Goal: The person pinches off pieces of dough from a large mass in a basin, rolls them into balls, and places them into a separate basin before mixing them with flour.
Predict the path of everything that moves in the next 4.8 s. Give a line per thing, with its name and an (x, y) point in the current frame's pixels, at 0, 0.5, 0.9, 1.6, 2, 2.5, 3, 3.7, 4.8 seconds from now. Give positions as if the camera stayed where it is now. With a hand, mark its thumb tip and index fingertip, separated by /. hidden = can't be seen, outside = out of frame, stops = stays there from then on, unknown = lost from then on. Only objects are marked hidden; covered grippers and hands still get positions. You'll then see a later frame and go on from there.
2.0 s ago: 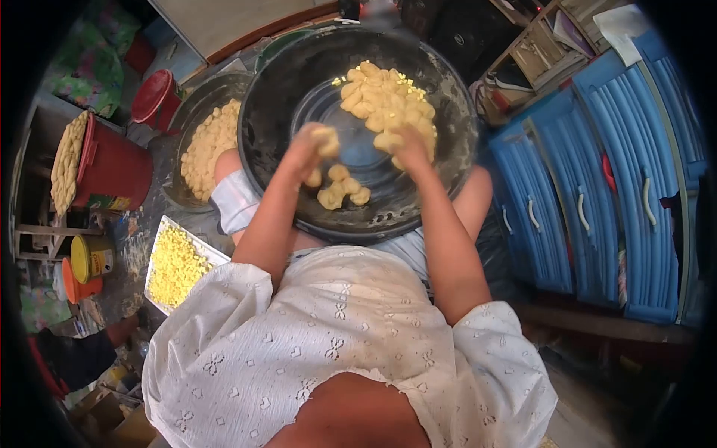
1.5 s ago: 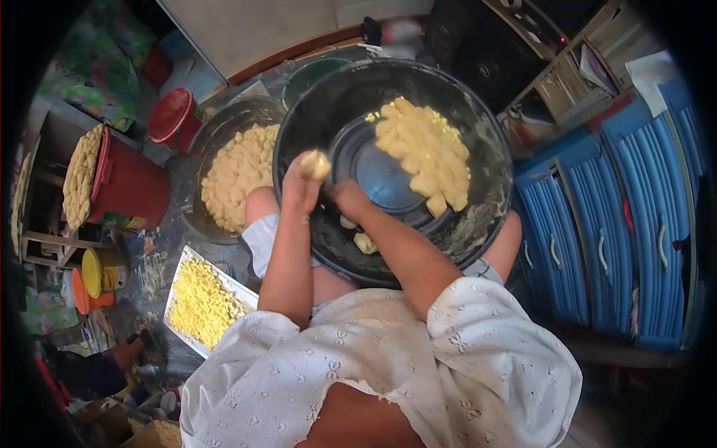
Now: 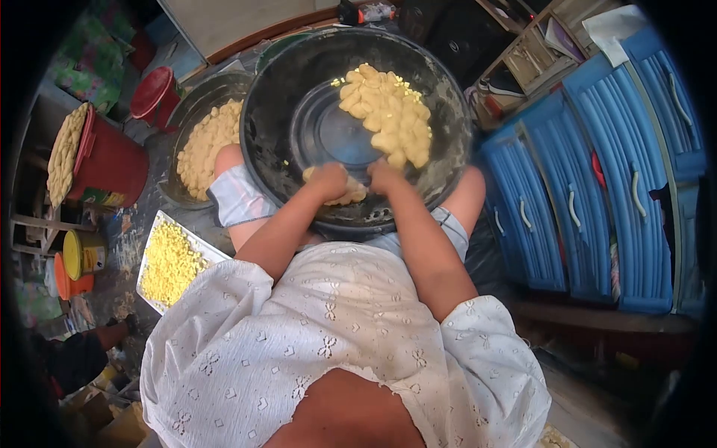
left hand: (355, 187)/(342, 179) (300, 191)/(312, 172) (406, 169)/(406, 162) (361, 134)/(363, 134) (358, 128)/(366, 126) (348, 143)/(354, 139) (357, 134)/(367, 132) (396, 175)/(397, 162) (361, 132)/(369, 131)
right hand: (371, 179)/(372, 173) (372, 171)/(371, 161) (439, 121)/(433, 114) (425, 120)/(425, 116) (384, 123)/(388, 115) (353, 150)/(356, 140) (359, 147)/(369, 141) (423, 132)/(423, 127) (370, 154)/(373, 141)

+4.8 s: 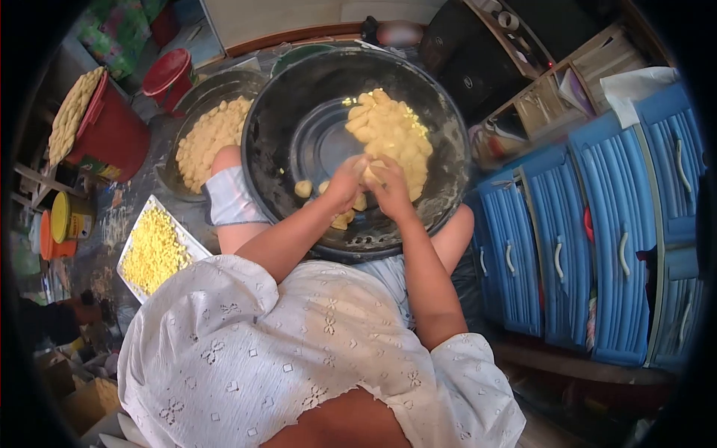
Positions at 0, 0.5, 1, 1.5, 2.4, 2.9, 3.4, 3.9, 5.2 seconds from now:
pale yellow dough piece: (373, 174) (298, 148) (275, 145) (291, 152) (335, 168) hidden hidden hidden hidden
left hand: (362, 158)/(370, 158) (298, 143)/(307, 140) (273, 144)/(276, 137) (292, 151)/(300, 151) (332, 162)/(334, 165) (345, 190)/(352, 170) (368, 159)/(375, 157) (361, 156)/(369, 144) (371, 165)/(366, 149)
right hand: (367, 181)/(372, 169) (318, 140)/(315, 130) (286, 174)/(286, 172) (295, 153)/(297, 140) (342, 156)/(340, 150) (420, 155)/(429, 141) (420, 140)/(418, 134) (421, 138)/(422, 137) (370, 146)/(374, 145)

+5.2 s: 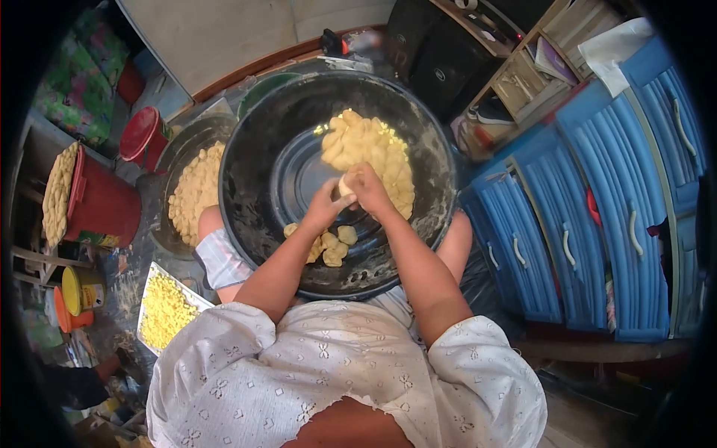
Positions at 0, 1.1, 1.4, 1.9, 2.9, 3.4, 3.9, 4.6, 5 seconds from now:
pale yellow dough piece: hidden hidden hidden hidden (339, 189) (339, 200) (351, 208) (339, 203) (319, 205)
left hand: (354, 196)/(345, 179) (350, 207)/(346, 199) (372, 209)/(373, 198) (393, 173)/(391, 163) (328, 173)/(334, 171) (340, 185)/(351, 174) (350, 189)/(365, 182) (332, 182)/(351, 178) (303, 157)/(318, 157)
right hand: (348, 177)/(351, 175) (398, 154)/(398, 154) (397, 155)/(395, 153) (412, 136)/(412, 132) (362, 182)/(361, 172) (374, 191)/(374, 180) (361, 191)/(362, 181) (334, 211)/(339, 196) (319, 215)/(321, 205)

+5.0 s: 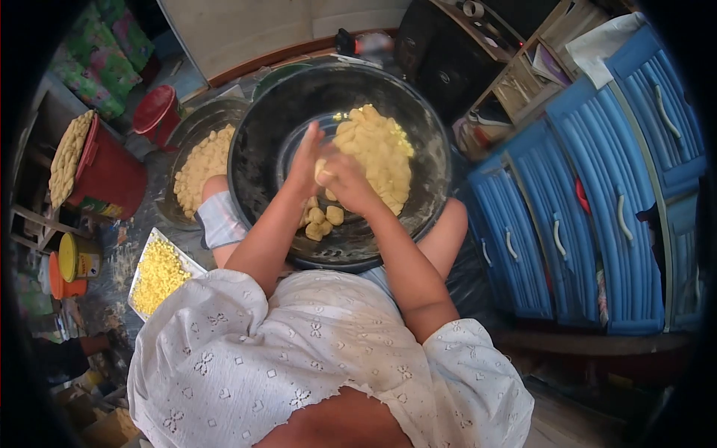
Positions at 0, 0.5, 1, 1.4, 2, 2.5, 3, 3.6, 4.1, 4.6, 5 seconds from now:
pale yellow dough piece: (323, 171) (348, 179) (336, 183) (333, 191) hidden hidden hidden hidden hidden hidden hidden
pale yellow dough piece: hidden hidden hidden hidden (334, 173) (329, 158) (332, 180) (331, 194) hidden hidden hidden
pale yellow dough piece: hidden hidden hidden hidden hidden hidden hidden hidden hidden (354, 226) (340, 181)
left hand: (312, 127)/(325, 132) (353, 189)/(352, 172) (343, 178)/(348, 174) (334, 182)/(323, 175) (338, 177)/(340, 168) (324, 155)/(334, 153) (326, 167)/(341, 165) (333, 182)/(327, 184) (355, 220)/(357, 198) (353, 228)/(363, 220) (341, 187)/(346, 184)
right hand: (321, 179)/(324, 171) (355, 157)/(354, 159) (346, 167)/(352, 162) (394, 180)/(402, 159) (400, 139)/(398, 139) (363, 137)/(366, 134) (328, 192)/(332, 181) (369, 184)/(375, 178) (345, 215)/(352, 205) (393, 178)/(397, 165) (361, 183)/(361, 182)

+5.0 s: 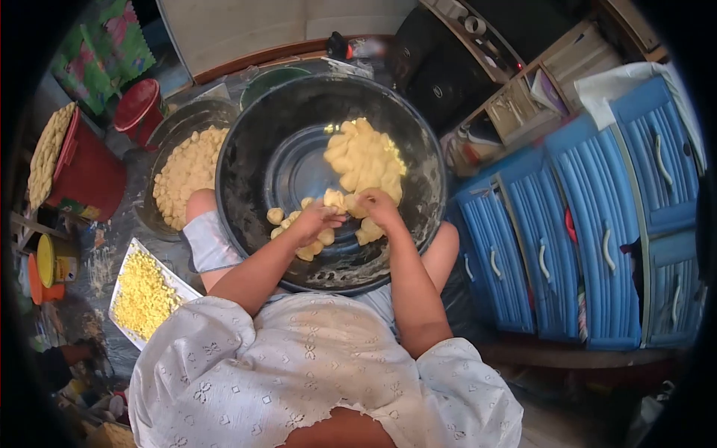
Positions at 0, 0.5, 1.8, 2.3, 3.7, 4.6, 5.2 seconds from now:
pale yellow dough piece: (334, 200) (332, 205) (339, 200) (332, 225) hidden hidden hidden
pale yellow dough piece: hidden hidden hidden hidden (364, 233) (374, 207) (372, 208)
small yellow cheese cube: hidden hidden hidden hidden hidden (403, 192) (401, 209)
left hand: (335, 207)/(340, 203) (326, 203)/(335, 196) (334, 195)/(336, 187) (325, 191)/(323, 177) (360, 247)/(360, 226) (370, 198)/(373, 184) (367, 202)/(374, 185)
right hand: (357, 204)/(356, 202) (389, 152)/(390, 147) (355, 197)/(359, 190) (324, 241)/(330, 231) (401, 164)/(402, 159) (406, 197)/(405, 191) (404, 215)/(410, 209)

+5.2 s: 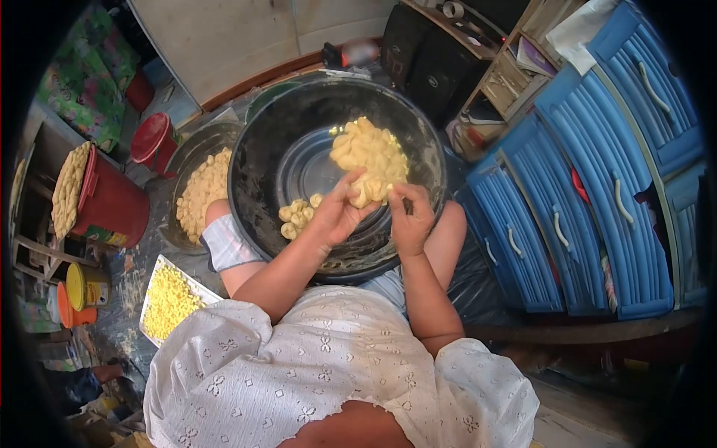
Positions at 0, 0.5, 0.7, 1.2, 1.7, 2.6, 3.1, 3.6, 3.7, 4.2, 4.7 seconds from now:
pale yellow dough piece: (365, 192) (360, 183) (359, 187) (329, 185) hidden hidden hidden hidden hidden hidden hidden
pale yellow dough piece: hidden hidden hidden hidden (307, 173) (313, 185) (331, 195) (332, 200) (337, 196) (327, 188) (342, 188)
small yellow cheese cube: hidden hidden hidden hidden hidden hidden hidden (365, 177) (358, 183) (341, 191) hidden
left hand: (357, 185)/(365, 171) (361, 179)/(359, 172) (363, 185)/(351, 177) (335, 192)/(339, 176) (301, 172)/(301, 152) (304, 171)/(320, 165) (328, 179)/(335, 171) (329, 183)/(344, 178) (327, 179)/(345, 175) (313, 171)/(324, 165) (333, 176)/(336, 164)
right hand: (393, 192)/(399, 185) (355, 203)/(359, 184) (371, 195)/(381, 168) (415, 180)/(414, 164) (379, 171)/(378, 165) (402, 172)/(405, 170) (360, 182)/(363, 172) (368, 179)/(374, 166) (363, 187)/(367, 174) (339, 200)/(343, 191) (346, 202)/(354, 189)

